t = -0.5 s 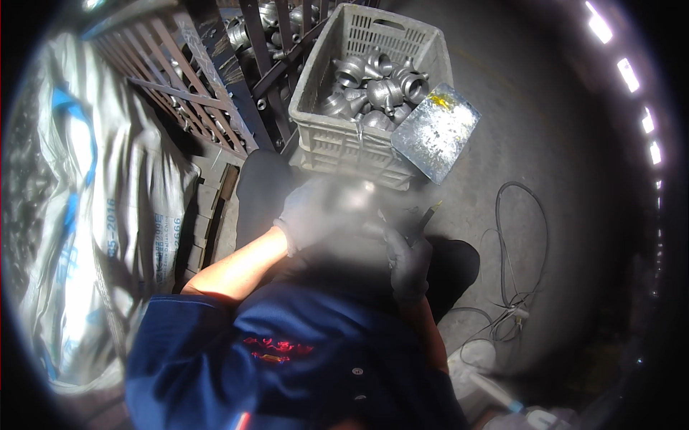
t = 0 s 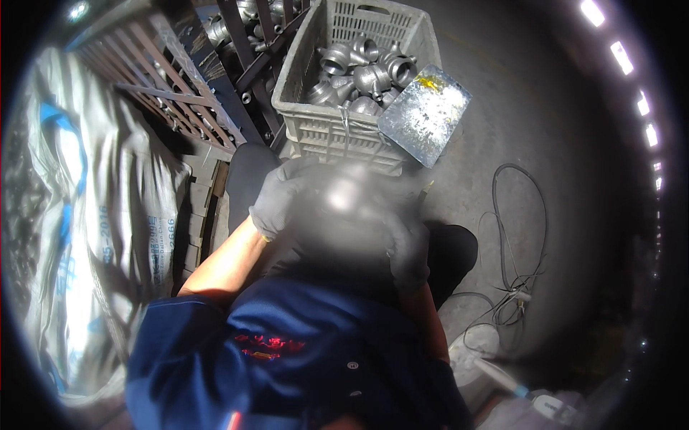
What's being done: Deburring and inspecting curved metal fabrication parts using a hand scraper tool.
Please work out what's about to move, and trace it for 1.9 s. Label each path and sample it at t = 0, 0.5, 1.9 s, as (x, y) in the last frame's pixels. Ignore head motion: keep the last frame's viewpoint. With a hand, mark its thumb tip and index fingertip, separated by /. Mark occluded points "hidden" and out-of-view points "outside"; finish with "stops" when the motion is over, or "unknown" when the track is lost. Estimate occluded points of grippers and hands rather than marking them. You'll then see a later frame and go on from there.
right hand: (388, 218)/(384, 205) (387, 215)/(383, 201) (370, 223)/(373, 200)

